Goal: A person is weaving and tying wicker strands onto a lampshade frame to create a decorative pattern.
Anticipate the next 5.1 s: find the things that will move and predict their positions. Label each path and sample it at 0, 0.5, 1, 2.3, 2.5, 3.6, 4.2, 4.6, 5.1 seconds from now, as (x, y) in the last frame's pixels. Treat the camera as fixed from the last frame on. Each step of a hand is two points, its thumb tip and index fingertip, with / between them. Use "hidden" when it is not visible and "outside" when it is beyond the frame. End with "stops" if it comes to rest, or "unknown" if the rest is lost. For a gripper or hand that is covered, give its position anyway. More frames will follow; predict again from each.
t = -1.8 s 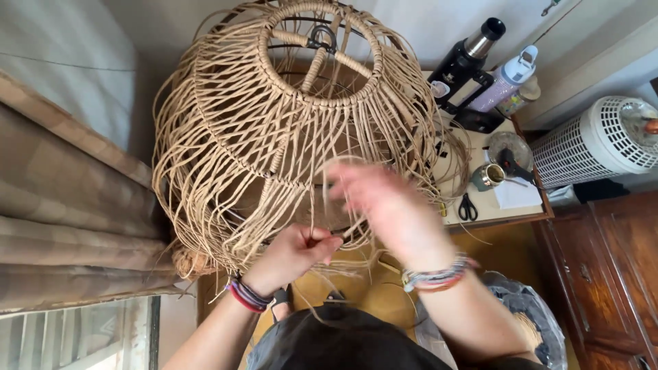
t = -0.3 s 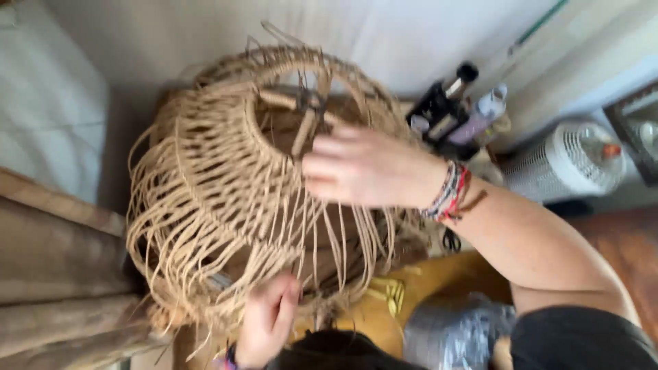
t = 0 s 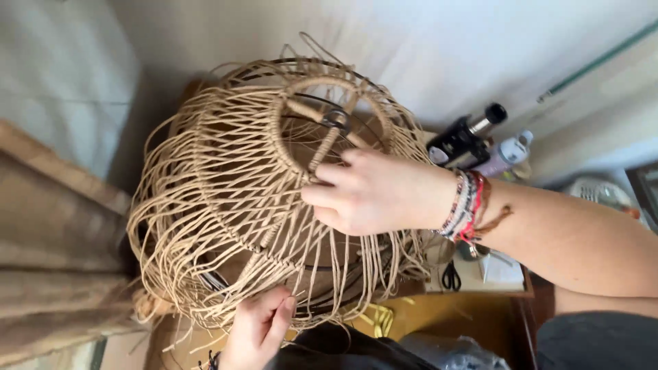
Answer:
woven wicker lampshade: (283, 195) (281, 201) (294, 194) (297, 196) (298, 185) (296, 194) (300, 198) stops
left hand: (291, 300)/(281, 323) (307, 301)/(307, 296) (315, 304)/(312, 314) (316, 306)/(305, 274) (321, 307)/(320, 285) (297, 306)/(298, 298) (312, 333)/(297, 342) (308, 272)/(288, 307) (309, 241)/(316, 226)
right hand: (328, 200)/(341, 199) (357, 210)/(354, 204) (368, 310)/(354, 296) (315, 244)/(312, 240) (298, 256)/(307, 252) (333, 242)/(327, 235) (342, 247)/(329, 236) (322, 278)/(314, 256) (344, 225)/(333, 230)

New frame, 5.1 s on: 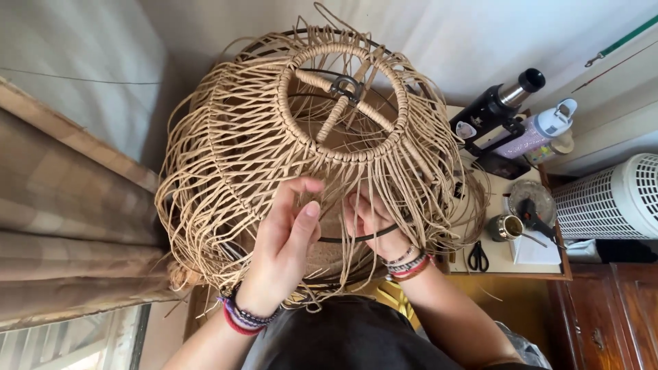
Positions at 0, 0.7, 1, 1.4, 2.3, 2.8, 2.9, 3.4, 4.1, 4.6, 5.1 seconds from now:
tan wicker strand: hidden hidden hidden (343, 204) (335, 247) (300, 271) (305, 278) (351, 285) (321, 270) (318, 260) (317, 283)
left hand: (311, 206)/(320, 192) (318, 205)/(327, 169) (314, 211)/(330, 178) (313, 216)/(330, 179) (338, 284)/(346, 280) (287, 240)/(318, 253) (293, 246)/(308, 262) (348, 325)/(324, 321) (313, 280)/(337, 234) (316, 285)/(327, 290) (322, 290)/(301, 303)
right hand: (356, 196)/(346, 201) (341, 190)/(333, 174) (327, 238)/(323, 215) (356, 226)/(356, 209) (357, 268)/(344, 264) (330, 362)/(336, 367) (334, 339)/(343, 345) (354, 235)/(320, 229) (335, 346)/(337, 352) (349, 303)/(345, 297) (473, 298)/(461, 285)

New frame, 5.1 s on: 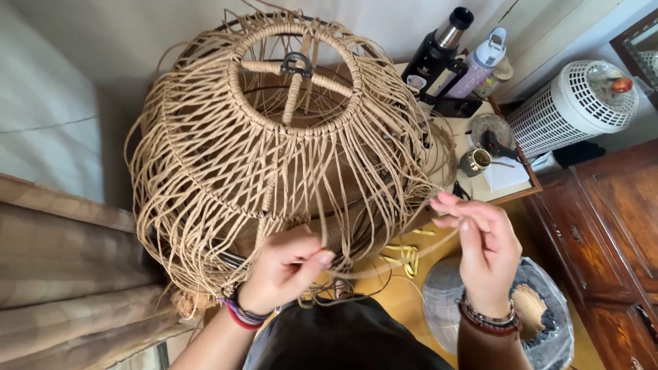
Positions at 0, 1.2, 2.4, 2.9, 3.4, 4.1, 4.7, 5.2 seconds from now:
woven wicker lampshade: (278, 152) (268, 160) (260, 164) (258, 160) (255, 158) (274, 146) (273, 155) (281, 161)
tan wicker strand: (325, 252) (303, 232) (301, 230) (302, 226) (303, 226) (307, 227) hidden hidden
left hand: (332, 256)/(316, 275) (316, 268)/(328, 266) (314, 226)/(316, 237) (308, 227)/(303, 259) (310, 230)/(312, 192) (308, 227)/(302, 259) (311, 233)/(319, 238) (325, 239)/(336, 248)
right hand: (465, 218)/(452, 210) (330, 227)/(307, 215) (311, 142)/(319, 145) (311, 143)/(324, 142) (313, 145)/(319, 145) (304, 185)/(307, 187) (338, 297)/(341, 296) (339, 244)/(338, 238)

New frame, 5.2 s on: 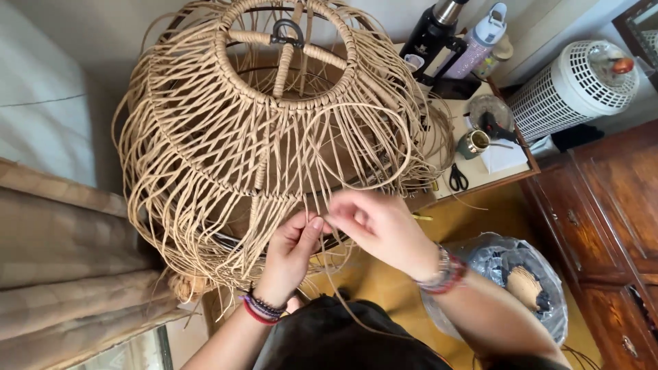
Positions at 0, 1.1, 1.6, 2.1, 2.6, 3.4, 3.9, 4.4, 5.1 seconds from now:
tan wicker strand: (321, 228) (319, 228) (329, 236) (308, 220) (309, 213) (302, 222) (309, 206) (315, 198) hidden
left hand: (320, 219)/(332, 228) (320, 216)/(332, 220) (310, 217)/(326, 207) (313, 216)/(322, 232) (328, 223)/(326, 247) (301, 246)/(306, 266) (305, 218)/(303, 228) (323, 212)/(328, 222) (297, 246)/(320, 230)
right hand: (334, 222)/(333, 217) (331, 250)/(331, 245) (337, 267)/(349, 276) (328, 214)/(322, 212) (325, 190)/(322, 187) (305, 198)/(318, 203) (306, 202)/(307, 197) (323, 206)/(314, 152) (378, 288)/(368, 301)

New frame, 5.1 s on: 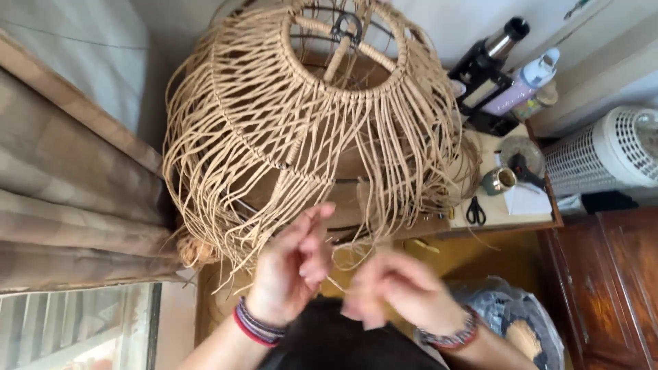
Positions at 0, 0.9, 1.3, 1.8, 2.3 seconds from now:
tan wicker strand: hidden (332, 219) (330, 212) (327, 210) (340, 189)
left hand: (312, 223)/(336, 213) (341, 248)/(352, 250) (348, 256)/(338, 254) (351, 257)/(335, 249) (347, 250)/(336, 254)
right hand: (382, 276)/(370, 285) (382, 300)/(383, 307) (405, 253)/(399, 281) (393, 247)/(364, 242) (394, 162)/(396, 154)

